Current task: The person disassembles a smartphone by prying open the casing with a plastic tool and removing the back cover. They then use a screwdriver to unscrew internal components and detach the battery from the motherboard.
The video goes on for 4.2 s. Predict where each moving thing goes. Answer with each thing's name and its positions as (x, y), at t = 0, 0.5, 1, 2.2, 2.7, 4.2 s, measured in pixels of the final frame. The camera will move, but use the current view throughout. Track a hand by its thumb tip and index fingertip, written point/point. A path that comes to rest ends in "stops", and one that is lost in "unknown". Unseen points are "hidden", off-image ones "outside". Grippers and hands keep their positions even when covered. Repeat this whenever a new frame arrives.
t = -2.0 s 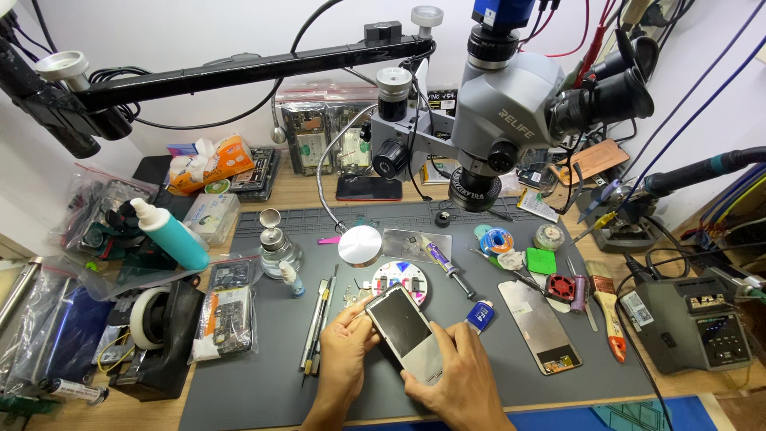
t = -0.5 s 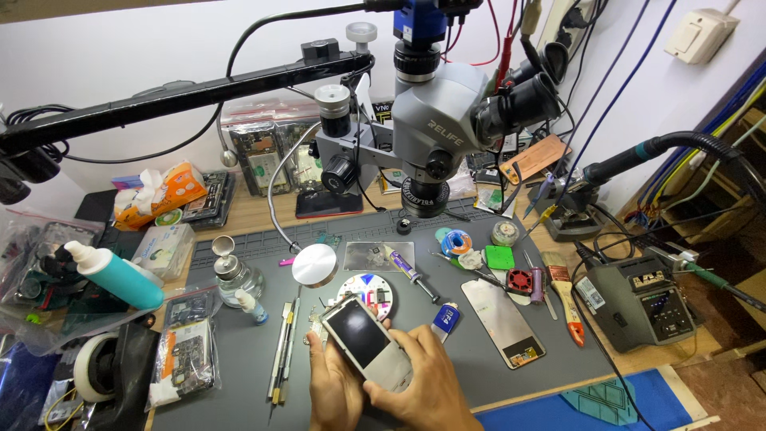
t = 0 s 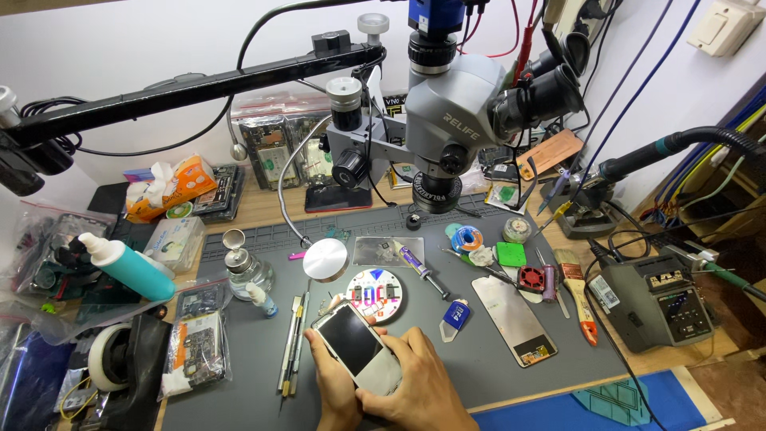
smartphone body with screen and battery: (358, 348) (368, 346) (392, 329) (407, 312) (411, 313) (390, 322)
black phone back cover: (339, 352) (353, 379) (362, 359) (272, 368) (238, 378) (248, 380)
left hand: (306, 331)/(369, 320) (309, 327)/(353, 299) (308, 320)/(372, 321) (267, 353)/(267, 332) (234, 358)/(221, 337) (362, 335)/(364, 310)
right hand: (361, 398)/(382, 332) (376, 380)/(386, 334) (414, 337)/(397, 327) (433, 317)/(409, 307) (438, 318)/(414, 311) (420, 325)/(390, 321)

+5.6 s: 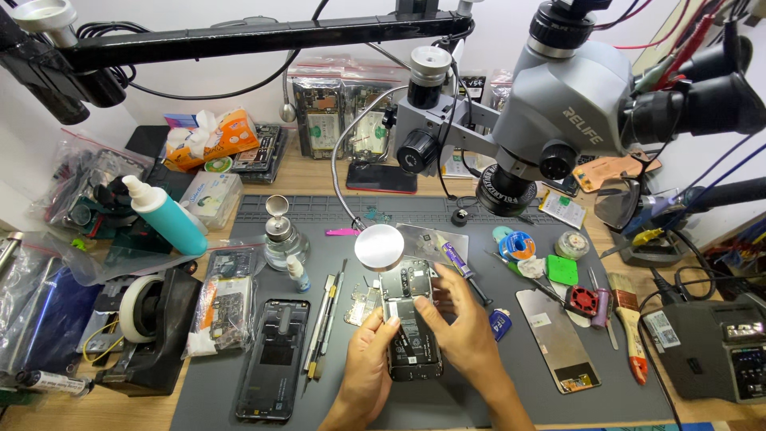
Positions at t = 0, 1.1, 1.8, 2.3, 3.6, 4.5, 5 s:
smartphone body with screen and battery: (410, 320) (413, 324) (400, 336) (436, 368) (423, 357) stops
blue-lined desk drawer: (563, 427) (563, 427) (563, 427) (563, 427) outside outside outside
left hand: (399, 317)/(409, 301) (406, 324)/(416, 304) (412, 345)/(400, 300) (435, 406)/(435, 340) outside outside outside/(406, 422)
right hand: (421, 301)/(433, 267) (427, 339)/(430, 326) (430, 382)/(432, 390) (515, 347)/(508, 344) outside outside outside

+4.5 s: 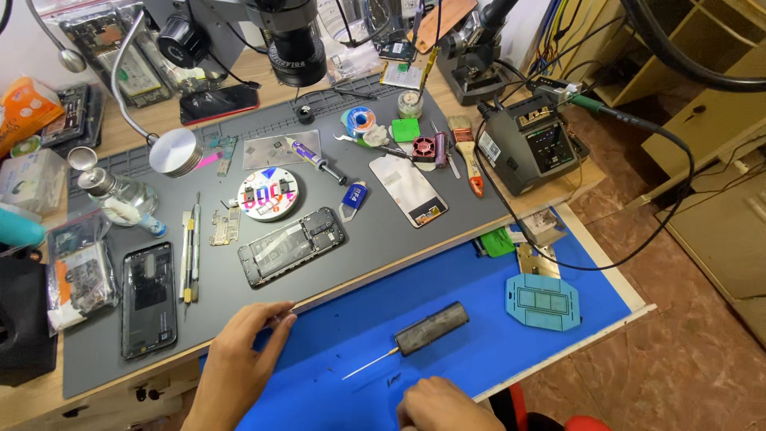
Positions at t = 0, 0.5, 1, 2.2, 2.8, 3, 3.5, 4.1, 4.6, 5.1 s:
smartphone body with screen and battery: (292, 247) (292, 247) (292, 247) (290, 241) (310, 245) (314, 246) stops
small gray precision screwdriver: hidden hidden (470, 315) (389, 218) (333, 192) (309, 199) (306, 208) hidden hidden (291, 200)
blue-lined desk drawer: (419, 335) (374, 284) stops
left hand: (291, 324)/(293, 309) (273, 309)/(275, 297) (246, 290)/(249, 277) (257, 265)/(255, 250) (320, 264)/(298, 228) (320, 264)/(299, 233) (319, 267)/(295, 240) (304, 232)/(293, 224) (302, 228)/(295, 228) (303, 227)/(297, 218)
right hand: (412, 430)/outside (471, 257)/(485, 249) (482, 322)/(475, 334) (392, 223)/(389, 215) (323, 198)/(333, 192) (301, 203)/(314, 195) (301, 209)/(313, 199) (294, 205)/(308, 190) (312, 207)/(270, 197) (291, 198)/(300, 195)

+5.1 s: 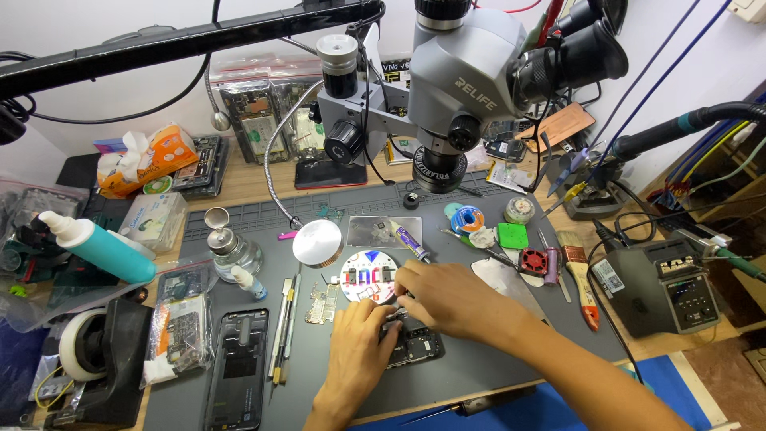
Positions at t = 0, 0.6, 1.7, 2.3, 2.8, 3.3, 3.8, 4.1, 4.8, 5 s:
small gray precision screwdriver: (400, 302) (438, 287) hidden hidden hidden (427, 297) (447, 292) (440, 299) hidden hidden
left hand: (398, 323)/(393, 312) (383, 312)/(390, 292) (393, 317)/(397, 307) (396, 319)/(397, 307) (396, 319)/(397, 308) (401, 321)/(404, 313) (394, 318)/(393, 317) stops
right hand: (401, 300)/(408, 297) (432, 289)/(439, 289) (420, 304)/(432, 299) (424, 317)/(411, 289) (416, 308)/(430, 283) (422, 304)/(425, 301) (438, 297)/(447, 296) (435, 304)/(441, 298) (438, 303)/(439, 297) (421, 299)/(438, 300)

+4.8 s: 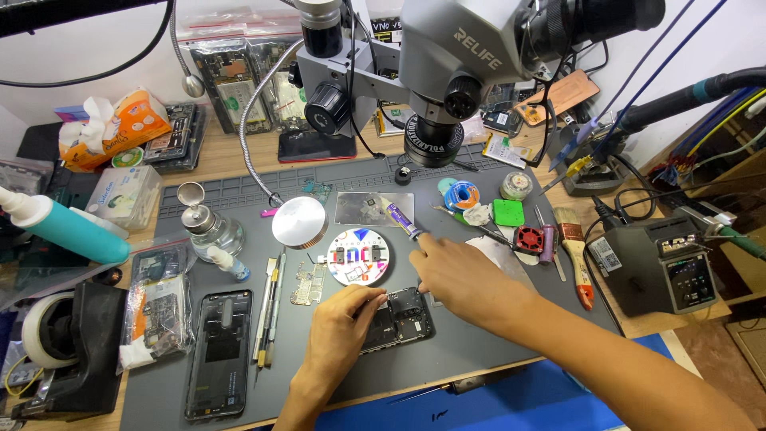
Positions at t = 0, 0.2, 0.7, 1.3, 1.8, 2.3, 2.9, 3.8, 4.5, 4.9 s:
small gray precision screwdriver: hidden hidden hidden (424, 270) (436, 281) hidden hidden (424, 281) (436, 285) (430, 288)
right hand: (429, 283)/(430, 276) (411, 278)/(429, 279) (426, 280)/(404, 267) (420, 281)/(420, 273) (428, 286)/(435, 288) (420, 301)/(423, 295) (399, 289)/(418, 283) (416, 294)/(414, 285) (428, 292)/(438, 287) (437, 291)/(425, 297)

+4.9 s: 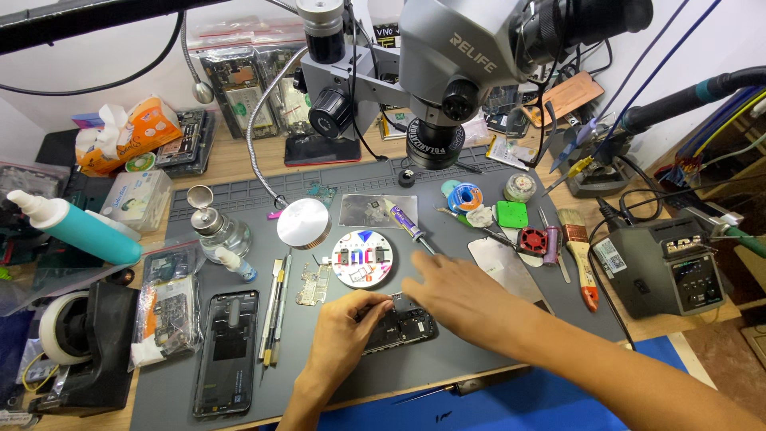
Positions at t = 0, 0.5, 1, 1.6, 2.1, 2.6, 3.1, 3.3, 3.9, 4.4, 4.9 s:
small gray precision screwdriver: (434, 289) (426, 293) (433, 280) (429, 282) (411, 294) (397, 303) (396, 297) (400, 295) (414, 294) stops
right hand: (441, 291)/(429, 297) (443, 300)/(412, 285) (425, 290)/(432, 282) (418, 291)/(424, 287) (409, 307)/(413, 297) (402, 331)/(394, 286) (390, 309)/(398, 281) (401, 309)/(407, 287) (408, 304)/(414, 298) stops

